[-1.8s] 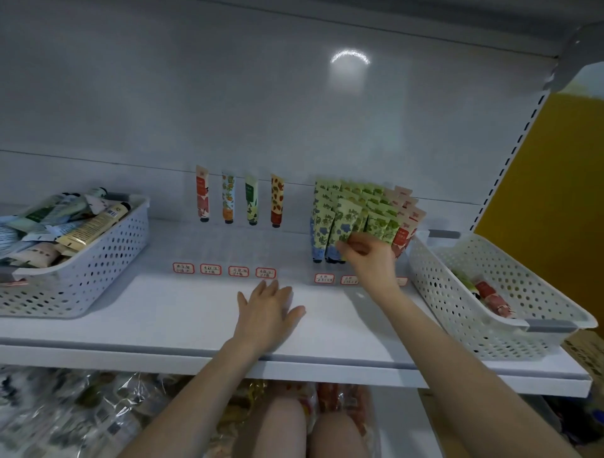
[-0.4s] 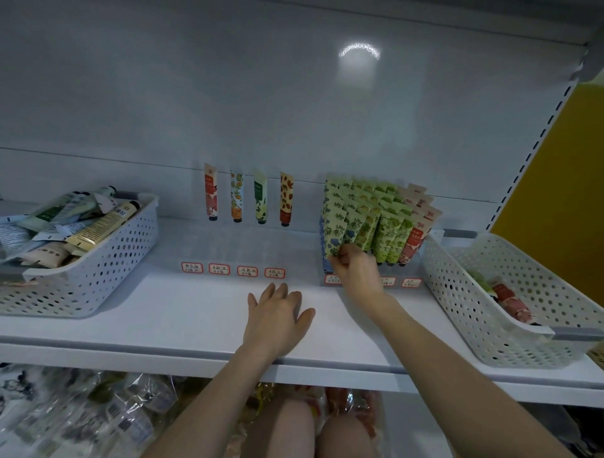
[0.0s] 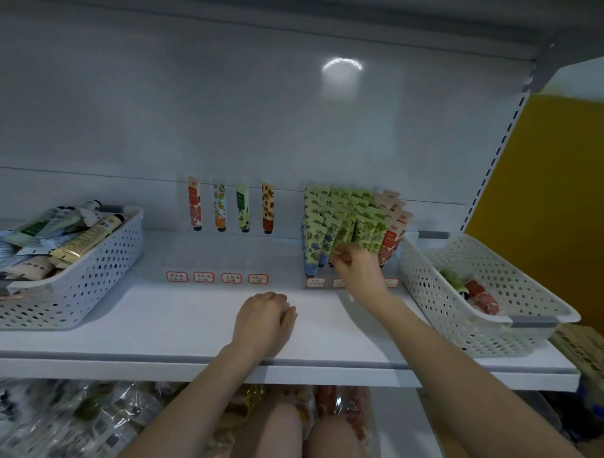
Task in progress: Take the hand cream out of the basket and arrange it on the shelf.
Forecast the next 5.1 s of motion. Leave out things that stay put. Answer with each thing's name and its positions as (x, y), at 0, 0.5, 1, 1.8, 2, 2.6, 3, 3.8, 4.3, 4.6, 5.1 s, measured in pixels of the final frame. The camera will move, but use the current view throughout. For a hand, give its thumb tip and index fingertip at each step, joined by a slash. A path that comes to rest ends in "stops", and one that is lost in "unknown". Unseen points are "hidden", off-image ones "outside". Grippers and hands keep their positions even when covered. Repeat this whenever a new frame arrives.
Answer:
pink and red hand cream tube: (482, 297) (482, 297) (482, 297) (484, 313) (485, 312) (488, 285) (498, 225) (372, 272) (429, 222) (406, 234) (402, 239)
yellow-green pineapple hand cream tube: hidden (459, 284) (459, 284) (460, 287) (460, 286) (474, 244) (472, 183) (357, 231) (358, 250) (358, 252) (357, 256)
pink and red hand cream tube: hidden (457, 274) (447, 281) (437, 289) (437, 289) (462, 238) (451, 192) (337, 239) (341, 261) (342, 262) (342, 266)
left hand: (294, 302)/(284, 315) (433, 275)/(416, 283) (447, 260)/(440, 266) (452, 288)/(440, 279) (454, 290)/(443, 281) (467, 257)/(463, 254) (480, 198)/(469, 192) (373, 247)/(362, 223) (374, 262)/(360, 243) (375, 262)/(362, 246) (374, 267)/(360, 253)
right hand: (334, 253)/(335, 254) (482, 232)/(479, 237) (491, 289)/(502, 294) (476, 304)/(476, 303) (477, 306)/(475, 301) (483, 289)/(494, 288) (494, 245)/(496, 231) (370, 280)/(374, 265) (428, 226)/(437, 219) (408, 232)/(418, 232) (408, 224)/(410, 226)

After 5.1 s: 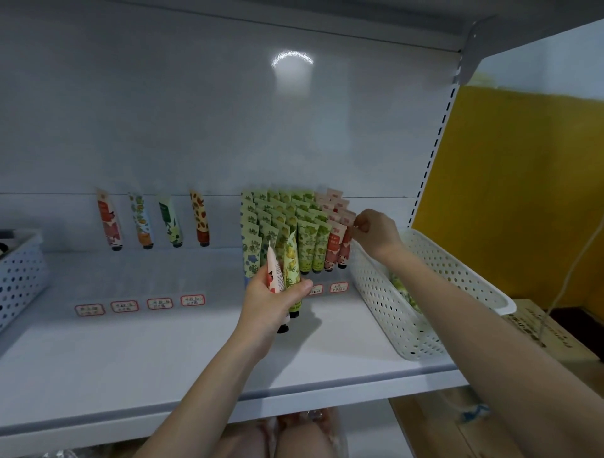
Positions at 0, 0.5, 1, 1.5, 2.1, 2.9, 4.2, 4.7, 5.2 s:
pink and red hand cream tube: (347, 240) (347, 239) (347, 242) (347, 242) (345, 265) stops
yellow-green pineapple hand cream tube: (292, 269) (286, 272) (292, 275) (295, 271) (304, 268) (317, 277) (296, 245) stops
pink and red hand cream tube: (276, 282) (271, 284) (276, 286) (279, 284) (282, 281) (276, 302) (230, 308) stops
left hand: (313, 279)/(297, 264) (307, 280)/(291, 263) (312, 283)/(297, 268) (314, 277)/(301, 264) (329, 280)/(309, 261) (308, 302)/(310, 288) (250, 308)/(240, 305) stops
right hand: (352, 224)/(354, 226) (354, 224)/(353, 222) (355, 228)/(353, 230) (353, 229)/(352, 227) (324, 231)/(326, 237) (337, 241)/(331, 245) (308, 226)/(311, 241) (299, 225)/(305, 235) (297, 225)/(300, 231)

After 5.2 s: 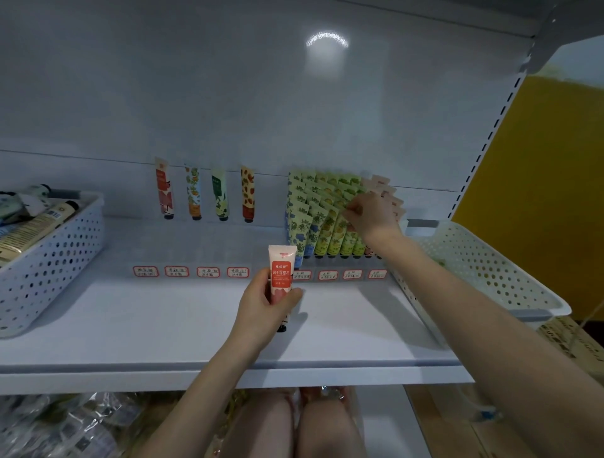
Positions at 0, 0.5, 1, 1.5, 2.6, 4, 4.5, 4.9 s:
pink and red hand cream tube: (280, 282) (284, 281) (312, 283) (387, 247) (383, 242) (385, 237) stops
left hand: (299, 284)/(291, 276) (302, 283)/(294, 268) (332, 292)/(320, 274) (357, 297)/(346, 280) (360, 309)/(343, 310) (366, 307)/(353, 308) (456, 252)/(450, 260) (447, 271)/(423, 257)
right hand: (344, 209)/(346, 215) (351, 210)/(345, 216) (322, 245)/(321, 248) (397, 224)/(398, 224) (390, 226)/(397, 237) (444, 209)/(440, 214) (481, 283)/(489, 290) (458, 295)/(473, 297)

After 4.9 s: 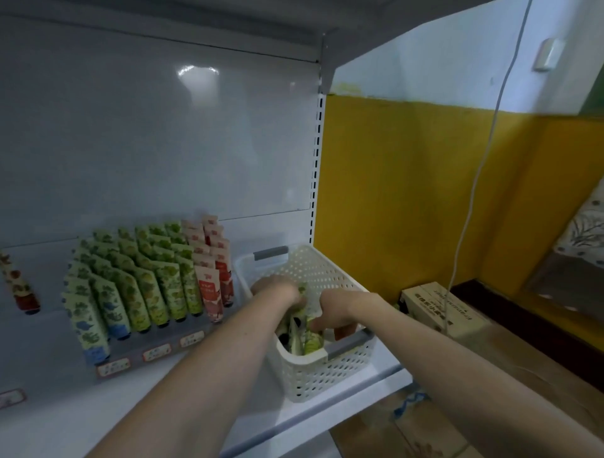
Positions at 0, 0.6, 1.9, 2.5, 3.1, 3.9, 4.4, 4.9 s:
green leaf-patterned hand cream tube: (313, 339) (316, 336) (289, 237) (42, 384) (182, 293) (162, 302) (163, 302) (169, 303)
yellow-green pineapple hand cream tube: (299, 302) (298, 318) (226, 198) (29, 430) (1, 449) (8, 429) (11, 426) (16, 422)
green leaf-patterned hand cream tube: (284, 330) (282, 330) (210, 275) outside outside outside outside outside
left hand: (304, 298)/(282, 287) (305, 308)/(289, 299) (255, 203)/(243, 195) (87, 425)/(82, 390) (42, 442)/(32, 419) (38, 423)/(36, 400) (45, 419)/(40, 397) (48, 416)/(46, 393)
right hand: (308, 326)/(322, 323) (311, 330)/(324, 327) (286, 227)/(300, 217) (69, 373)/(93, 345) (188, 289)/(207, 278) (173, 300)/(184, 301) (174, 299)/(182, 301) (179, 303)/(185, 306)

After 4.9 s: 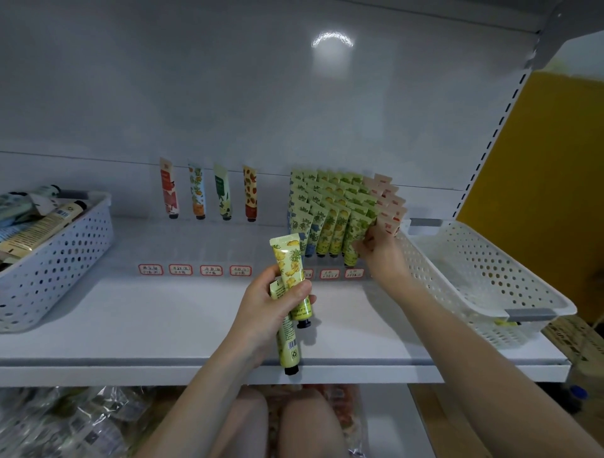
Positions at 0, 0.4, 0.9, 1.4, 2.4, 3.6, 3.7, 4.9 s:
yellow-green pineapple hand cream tube: (293, 279) (294, 275) (301, 274) (299, 276) (333, 275) (327, 239) stops
green leaf-patterned hand cream tube: (286, 330) (287, 326) (294, 330) (292, 332) (293, 335) (271, 302) (271, 307) (288, 283)
left hand: (310, 282)/(306, 268) (312, 278)/(307, 264) (319, 278)/(318, 267) (316, 281)/(316, 269) (303, 272)/(314, 272) (273, 269)/(277, 262) (272, 269)/(276, 262) (272, 250)/(292, 244)
right hand: (357, 241)/(363, 244) (356, 241)/(361, 243) (363, 240)/(365, 246) (361, 238)/(362, 249) (341, 249)/(340, 256) (337, 226)/(345, 241) (335, 226)/(344, 240) (337, 248)/(333, 255)

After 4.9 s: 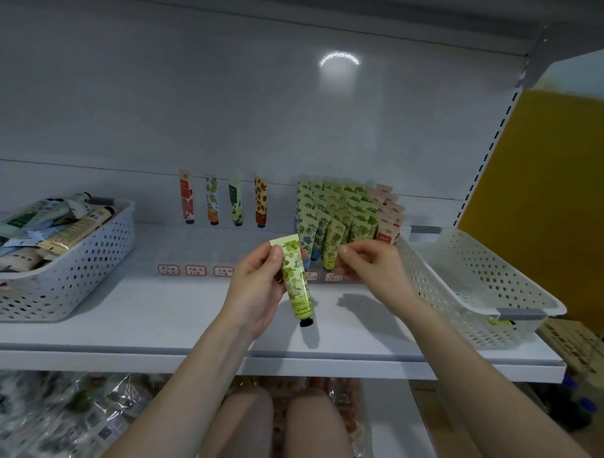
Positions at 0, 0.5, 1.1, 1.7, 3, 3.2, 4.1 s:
pink and red hand cream tube: (386, 235) (386, 235) (386, 235) (396, 238) (397, 239) (397, 239) (387, 245)
green leaf-patterned hand cream tube: (294, 280) (328, 288) (383, 247) (373, 245) stops
left hand: (281, 249)/(299, 244) (319, 257)/(328, 248) (329, 312)/(324, 310) (329, 311)/(326, 307) (329, 311)/(327, 305) (329, 312)/(325, 309) (329, 311)/(324, 309)
right hand: (339, 249)/(336, 255) (328, 295)/(329, 287) (384, 250)/(386, 252) (375, 250)/(375, 251) (374, 252)/(374, 252) (374, 251)/(371, 251) (402, 228)/(398, 226)

